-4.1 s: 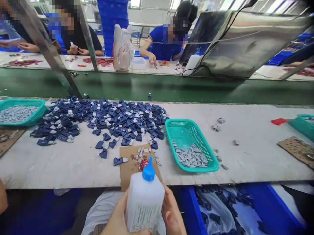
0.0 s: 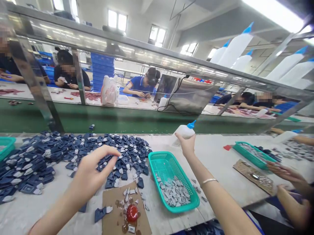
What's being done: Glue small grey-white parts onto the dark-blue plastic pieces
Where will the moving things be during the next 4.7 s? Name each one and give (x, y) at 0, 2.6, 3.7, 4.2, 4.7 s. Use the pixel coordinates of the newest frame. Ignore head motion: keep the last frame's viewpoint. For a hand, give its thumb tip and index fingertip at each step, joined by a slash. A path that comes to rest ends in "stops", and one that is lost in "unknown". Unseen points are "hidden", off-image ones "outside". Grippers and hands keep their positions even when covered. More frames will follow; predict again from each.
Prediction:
white glue bottle with blue nozzle: (184, 133) (174, 137) stops
dark-blue plastic piece with white tip: hidden (116, 222) (114, 234) (113, 233) (113, 232)
left hand: (112, 158)/(116, 156) (121, 220)/(117, 221) (116, 232)/(115, 232) (115, 231)/(114, 232) (114, 233)/(114, 229)
right hand: (176, 133)/(188, 131) (162, 174)/(161, 176) (160, 170)/(160, 173) (160, 172)/(160, 172) (145, 195)/(143, 196)

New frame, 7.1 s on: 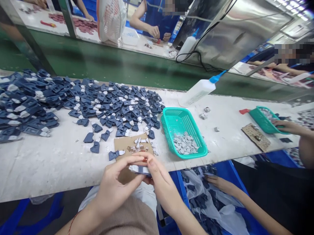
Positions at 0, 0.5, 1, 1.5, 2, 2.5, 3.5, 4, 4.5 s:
dark-blue plastic piece with white tip: (140, 170) (138, 147) (111, 68) (108, 68) (105, 69) stops
dark-blue plastic piece with white tip: hidden hidden hidden hidden hidden (135, 91) (133, 160) (132, 163) (120, 158)
small grey-white part: hidden hidden hidden hidden hidden (177, 134) (146, 158) (138, 164) hidden
left hand: (142, 172)/(145, 162) (138, 146)/(148, 142) (115, 72)/(113, 72) (132, 75)/(133, 74) (144, 97)/(145, 97) (139, 90)/(136, 88) (134, 162)/(132, 157) (135, 166)/(132, 162) (122, 160)/(119, 157)
right hand: (146, 157)/(133, 156) (183, 133)/(178, 132) (184, 132)/(177, 132) (186, 133)/(177, 134) (182, 134)/(177, 133) (179, 136)/(174, 135) (148, 158)/(144, 158) (142, 165)/(136, 166) (163, 146)/(162, 147)

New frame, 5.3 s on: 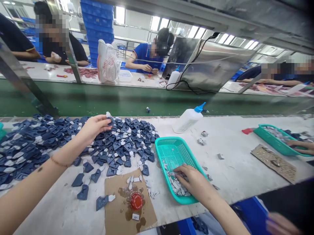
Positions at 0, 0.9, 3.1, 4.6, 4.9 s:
dark-blue plastic piece with white tip: hidden hidden (78, 231) (104, 230) (102, 234)
small grey-white part: hidden hidden hidden (118, 225) (115, 230)
left hand: (114, 123)/(113, 121) (144, 110)/(140, 109) (86, 224)/(91, 214) (114, 225)/(114, 223) (114, 231)/(113, 226)
right hand: (178, 172)/(174, 174) (184, 171)/(179, 171) (172, 167)/(174, 170) (118, 226)/(118, 222) (117, 231)/(113, 233)

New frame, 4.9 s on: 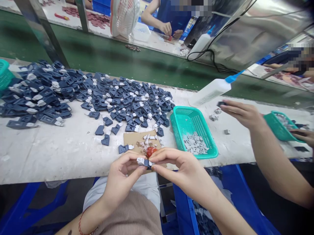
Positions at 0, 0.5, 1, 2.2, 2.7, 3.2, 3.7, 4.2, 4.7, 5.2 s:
dark-blue plastic piece with white tip: (145, 163) (144, 168) (150, 174) (186, 137) (150, 62) (148, 57) (146, 52) stops
dark-blue plastic piece with white tip: hidden hidden hidden hidden hidden hidden hidden hidden (150, 83) (147, 115)
left hand: (147, 165)/(146, 162) (145, 169)/(146, 165) (149, 172)/(151, 167) (150, 142)/(156, 138) (137, 73)/(136, 72) (146, 70)/(145, 68) (161, 91)/(163, 91) (155, 90)/(154, 89) (155, 86)/(156, 83) (147, 117)/(145, 110)
right hand: (152, 164)/(149, 165) (152, 169)/(150, 171) (153, 162)/(140, 157) (199, 133)/(190, 131) (187, 128)/(184, 132) (187, 129)/(182, 130) (188, 125)/(182, 125) (186, 125)/(181, 128) (186, 126)/(182, 128) (188, 127)/(185, 127)

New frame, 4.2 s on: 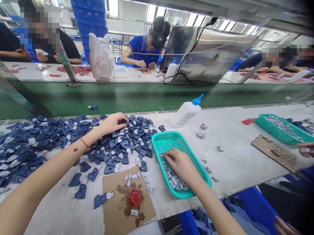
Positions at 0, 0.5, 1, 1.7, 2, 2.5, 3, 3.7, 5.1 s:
dark-blue plastic piece with white tip: hidden (118, 122) (109, 161) (101, 214) (103, 218) (111, 218) (108, 225) (103, 231) (100, 124)
small grey-white part: (161, 155) (162, 155) (160, 158) (130, 199) (129, 199) (121, 215) (113, 225) hidden hidden
left hand: (127, 124)/(128, 123) (123, 124)/(125, 120) (107, 165)/(107, 155) (99, 218)/(103, 204) (102, 221)/(103, 211) (113, 224)/(105, 218) (113, 229)/(108, 222) (108, 234)/(105, 230) (106, 123)/(105, 120)
right hand: (165, 154)/(162, 157) (164, 155)/(163, 157) (161, 160)/(161, 159) (135, 201)/(132, 202) (133, 198)/(131, 202) (120, 218)/(122, 213) (117, 227)/(113, 232) (107, 218)/(103, 205) (167, 164)/(164, 167)

